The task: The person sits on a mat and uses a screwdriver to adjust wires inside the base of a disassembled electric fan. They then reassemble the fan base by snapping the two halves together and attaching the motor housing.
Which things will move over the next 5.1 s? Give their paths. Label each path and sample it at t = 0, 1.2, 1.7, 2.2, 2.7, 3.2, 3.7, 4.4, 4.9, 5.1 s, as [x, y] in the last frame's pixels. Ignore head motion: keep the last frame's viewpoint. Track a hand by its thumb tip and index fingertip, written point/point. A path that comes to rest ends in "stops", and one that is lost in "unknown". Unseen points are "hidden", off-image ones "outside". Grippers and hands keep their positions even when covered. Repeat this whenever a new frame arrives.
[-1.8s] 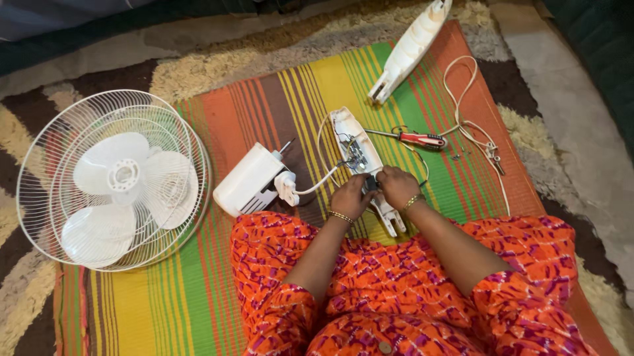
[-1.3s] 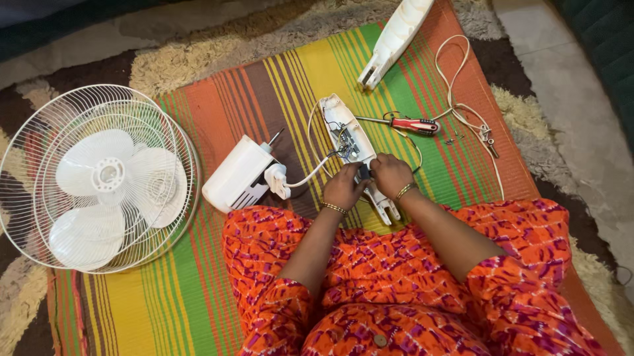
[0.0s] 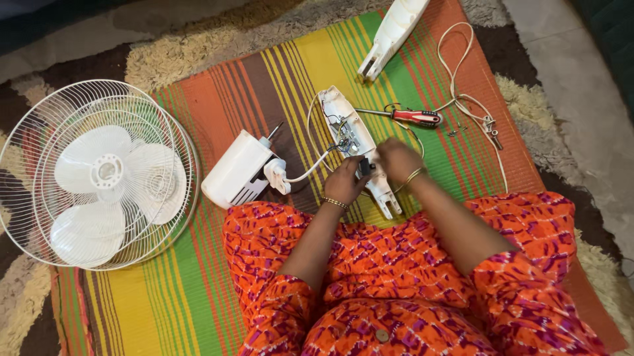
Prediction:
red-handled screwdriver: [407, 116] [419, 103] [410, 132] [396, 140] [395, 140] [394, 136] [392, 147] [395, 150] stops
right hand: [377, 160]/[381, 155] [419, 108]/[436, 93] [413, 125]/[426, 106] [394, 139]/[404, 120] [394, 138]/[404, 120] [395, 143]/[393, 105] [381, 154]/[393, 119] [402, 156]/[400, 127] [403, 157]/[392, 134] [389, 153]/[414, 138]

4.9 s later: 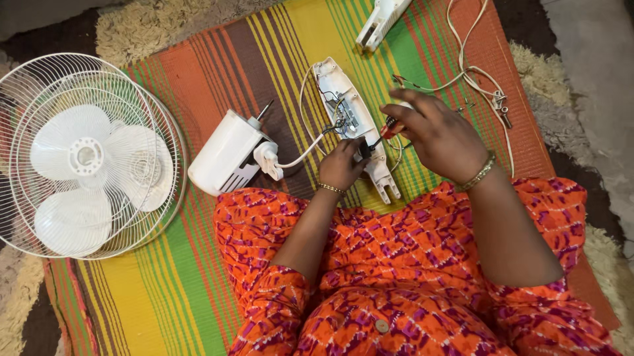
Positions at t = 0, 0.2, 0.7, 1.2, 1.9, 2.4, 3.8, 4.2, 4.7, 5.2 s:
right hand: [402, 133]/[390, 109] [386, 129]/[415, 111] [386, 143]/[411, 118] [402, 144]/[399, 121] [378, 136]/[414, 118] [389, 148]/[382, 123] [390, 128]/[405, 98] [392, 145]/[393, 121] [399, 146]/[391, 112] [369, 130]/[406, 124]

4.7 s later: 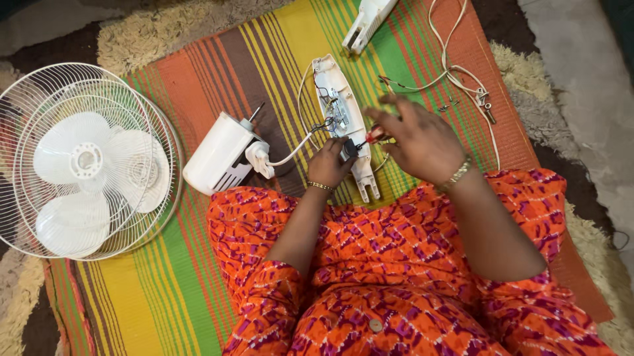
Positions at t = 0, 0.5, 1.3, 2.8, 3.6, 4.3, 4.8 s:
red-handled screwdriver: [375, 134] [372, 135] [357, 147] [367, 128] [370, 132] [363, 141] [366, 141]
right hand: [383, 147]/[374, 114] [356, 133]/[390, 127] [357, 124]/[360, 121] [371, 142]/[367, 106] [365, 142]/[373, 95] [365, 154]/[360, 129] [351, 146]/[381, 128]

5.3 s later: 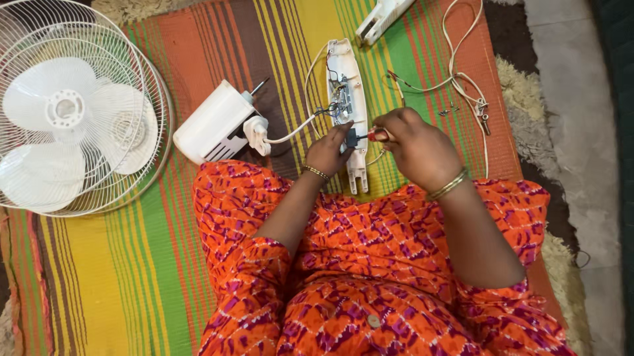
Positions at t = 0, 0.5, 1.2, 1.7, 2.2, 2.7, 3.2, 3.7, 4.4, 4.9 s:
red-handled screwdriver: [376, 135] [385, 131] [386, 126] [380, 124] [382, 118] [369, 129] [369, 132] [379, 126] [496, 89] [468, 116]
white fan base half with wiring: [348, 111] [349, 111] [349, 109] [348, 106] [350, 107] [350, 104] [351, 102] [346, 102] [352, 95] [352, 95]
left hand: [352, 151]/[351, 123] [353, 151]/[353, 129] [353, 149]/[351, 125] [352, 145]/[351, 121] [349, 145]/[347, 123] [348, 144]/[346, 118] [349, 144]/[346, 118] [340, 153]/[341, 118] [345, 149]/[338, 119] [340, 148]/[337, 128]
right hand: [381, 143]/[379, 124] [374, 120]/[412, 121] [375, 124]/[410, 120] [389, 132]/[383, 108] [375, 107]/[411, 108] [378, 134]/[366, 119] [368, 140]/[371, 119] [368, 131]/[387, 107] [514, 84]/[519, 87] [450, 139]/[452, 130]

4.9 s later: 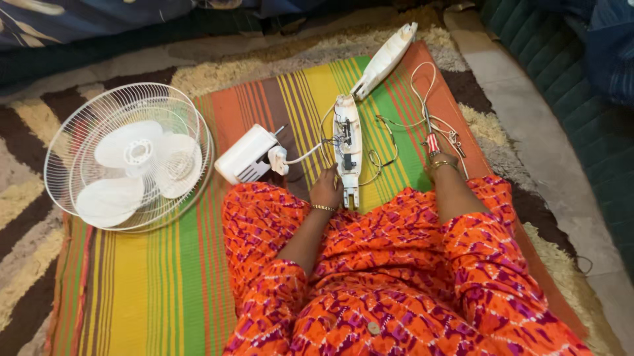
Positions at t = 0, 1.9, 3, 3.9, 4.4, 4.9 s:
white fan base half with wiring: [348, 146] [348, 146] [343, 154] [339, 140] [338, 136] [338, 130]
white fan motor housing: [247, 156] [247, 156] [251, 164] [268, 180] [267, 173] [256, 174]
right hand: [424, 164]/[425, 157] [398, 174]/[408, 179] [341, 193]/[350, 201] [335, 167]/[343, 174] [331, 164]/[336, 173] [318, 160]/[320, 167]

